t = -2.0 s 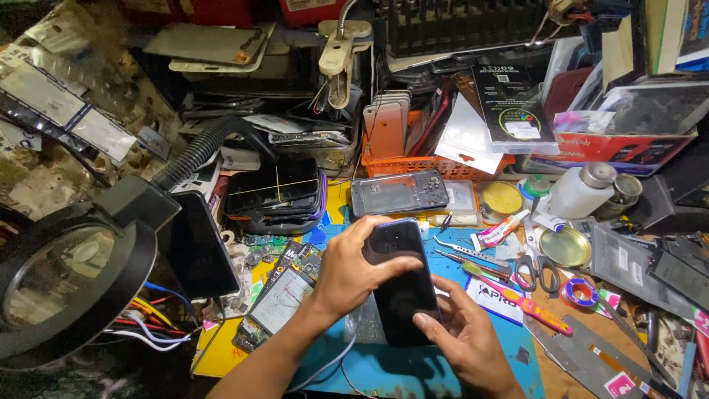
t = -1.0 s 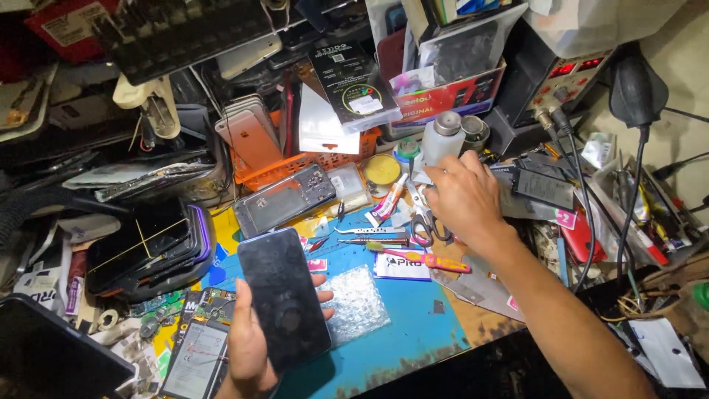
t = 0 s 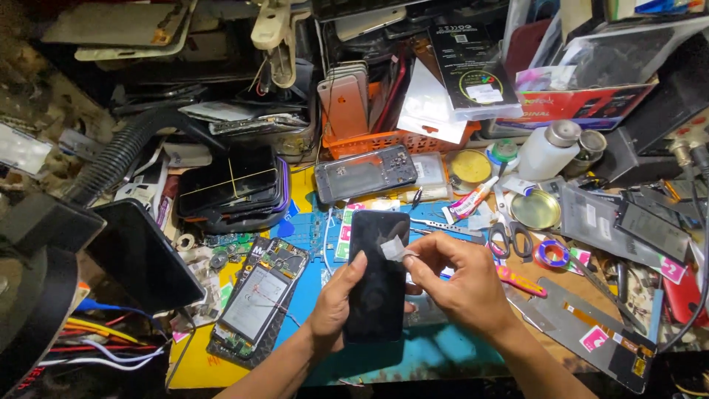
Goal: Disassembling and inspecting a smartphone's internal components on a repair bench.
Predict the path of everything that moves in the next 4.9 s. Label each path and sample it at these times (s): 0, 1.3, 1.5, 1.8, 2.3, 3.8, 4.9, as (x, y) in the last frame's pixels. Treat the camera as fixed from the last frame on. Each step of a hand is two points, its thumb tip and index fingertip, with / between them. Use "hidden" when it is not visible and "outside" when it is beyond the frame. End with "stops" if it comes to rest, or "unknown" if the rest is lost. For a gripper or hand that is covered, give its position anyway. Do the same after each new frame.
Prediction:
blue smartphone: (376, 277) (377, 278) (370, 273) (374, 277) (363, 264) (365, 268) (377, 281)
small white cleaning wipe: (393, 249) (366, 275) (349, 325) (373, 250) (373, 301) (383, 252) (377, 219)
left hand: (365, 254)/(404, 252) (336, 240)/(395, 242) (329, 238)/(390, 232) (355, 252)/(388, 252) (354, 248)/(395, 247) (348, 247)/(393, 242) (368, 259)/(401, 247)
right hand: (407, 262)/(405, 259) (353, 284)/(378, 207) (341, 340)/(354, 239) (362, 258)/(399, 179) (363, 303)/(407, 205) (384, 250)/(406, 191) (377, 213)/(389, 186)

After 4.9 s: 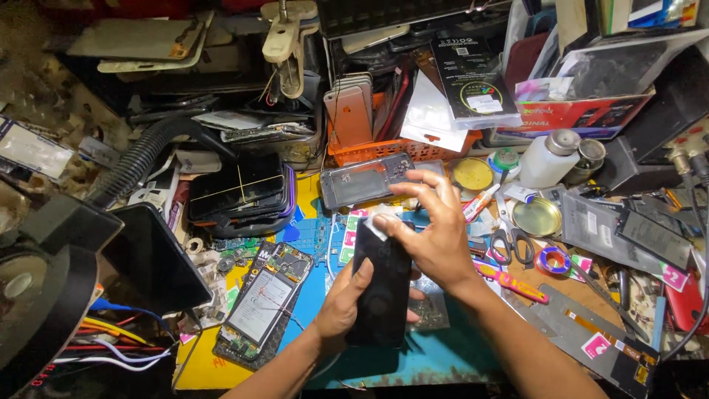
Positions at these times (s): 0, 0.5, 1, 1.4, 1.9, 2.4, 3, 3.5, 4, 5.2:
blue smartphone: (380, 284) (367, 268) (378, 273) (358, 258) (371, 273) (377, 270) (347, 232) (297, 322) (357, 337) (372, 317)
small white cleaning wipe: (380, 223) (364, 320) (370, 235) (381, 288) (354, 262) (421, 209) hidden hidden hidden hidden
left hand: (371, 262)/(403, 251) (347, 241)/(385, 233) (343, 243)/(392, 241) (335, 239)/(382, 228) (322, 243)/(384, 247) (357, 253)/(396, 247) (296, 201)/(379, 203) (273, 300)/(319, 274) (348, 321)/(377, 289) (388, 317)/(412, 291)
right hand: (380, 217)/(392, 191) (356, 331)/(374, 244) (362, 236)/(392, 168) (385, 287)/(407, 222) (342, 269)/(368, 195) (420, 198)/(420, 200) (434, 261)/(418, 254) (428, 274)/(417, 254) (365, 298)/(361, 255) (415, 268)/(398, 250)

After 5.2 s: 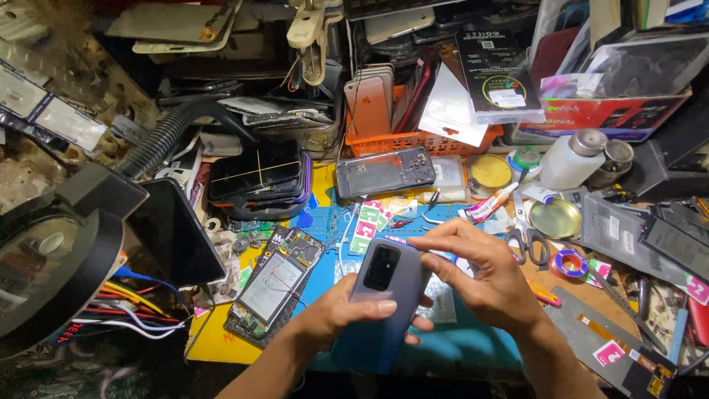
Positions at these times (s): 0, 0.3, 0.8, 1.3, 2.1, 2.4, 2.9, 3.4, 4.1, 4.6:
blue smartphone: (380, 305) (388, 294) (374, 254) (363, 249) (343, 269) (360, 295) (379, 312) (380, 320) stops
small white cleaning wipe: hidden hidden hidden (434, 257) (434, 257) (434, 257) (384, 271) (384, 269) (399, 267) (391, 282)
left hand: (396, 306)/(422, 284) (393, 285)/(419, 263) (376, 242)/(393, 219) (362, 237)/(375, 207) (345, 252)/(364, 229) (367, 273)/(386, 256) (395, 295)/(408, 286) (400, 309)/(418, 308) (403, 308)/(423, 310) (395, 311)/(416, 314)
right hand: (426, 259)/(410, 240) (415, 274)/(416, 223) (417, 266)/(427, 248) (391, 306)/(409, 257) (425, 302)/(418, 278) (429, 277)/(445, 250) (394, 271)/(397, 268) (393, 267)/(384, 243) (394, 270)/(409, 255) (393, 275)/(385, 247)

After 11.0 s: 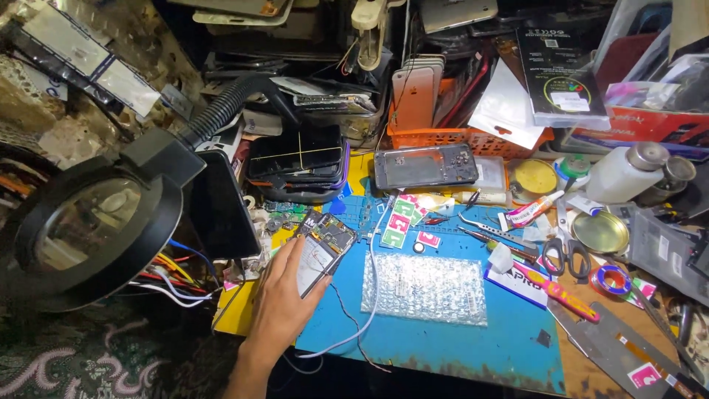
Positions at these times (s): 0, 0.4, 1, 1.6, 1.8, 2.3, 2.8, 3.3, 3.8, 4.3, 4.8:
black phone bound with rubber bands: (295, 153) (295, 153) (295, 153) (293, 151) (290, 151) (351, 188) (439, 284) (437, 280) (302, 172) (292, 160) (297, 158)
black smartphone with charging cable: (220, 207) (220, 207) (220, 207) (220, 207) (220, 207) (220, 207) (220, 207) (220, 207) (220, 207) (220, 207) (244, 220)
left hand: (328, 279)/(300, 236) (324, 282)/(298, 239) (316, 276)/(309, 251) (318, 277)/(313, 254) (318, 277)/(312, 253) (308, 280)/(299, 254) (327, 320)/(322, 297) (296, 339)/(296, 318) (254, 322)/(241, 302) (237, 285)/(196, 263) (271, 264)/(204, 236)

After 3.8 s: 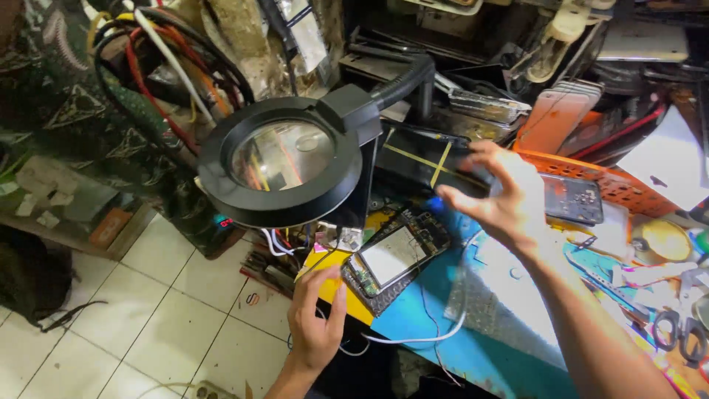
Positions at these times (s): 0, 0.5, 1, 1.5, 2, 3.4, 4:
black phone bound with rubber bands: (433, 164) (415, 149) (421, 148) stops
left hand: (342, 291)/(335, 268) (340, 251)/(311, 219) (364, 242)/(312, 196) (360, 236)/(318, 198) (364, 232)/(319, 194) (375, 205)/(326, 169) (365, 235)/(319, 198)
right hand: (443, 194)/(465, 168) (420, 166)/(435, 147) (360, 220)/(380, 170) (354, 184)/(357, 182) (363, 203)/(369, 178) (371, 173)/(368, 170) (368, 178)/(367, 167)

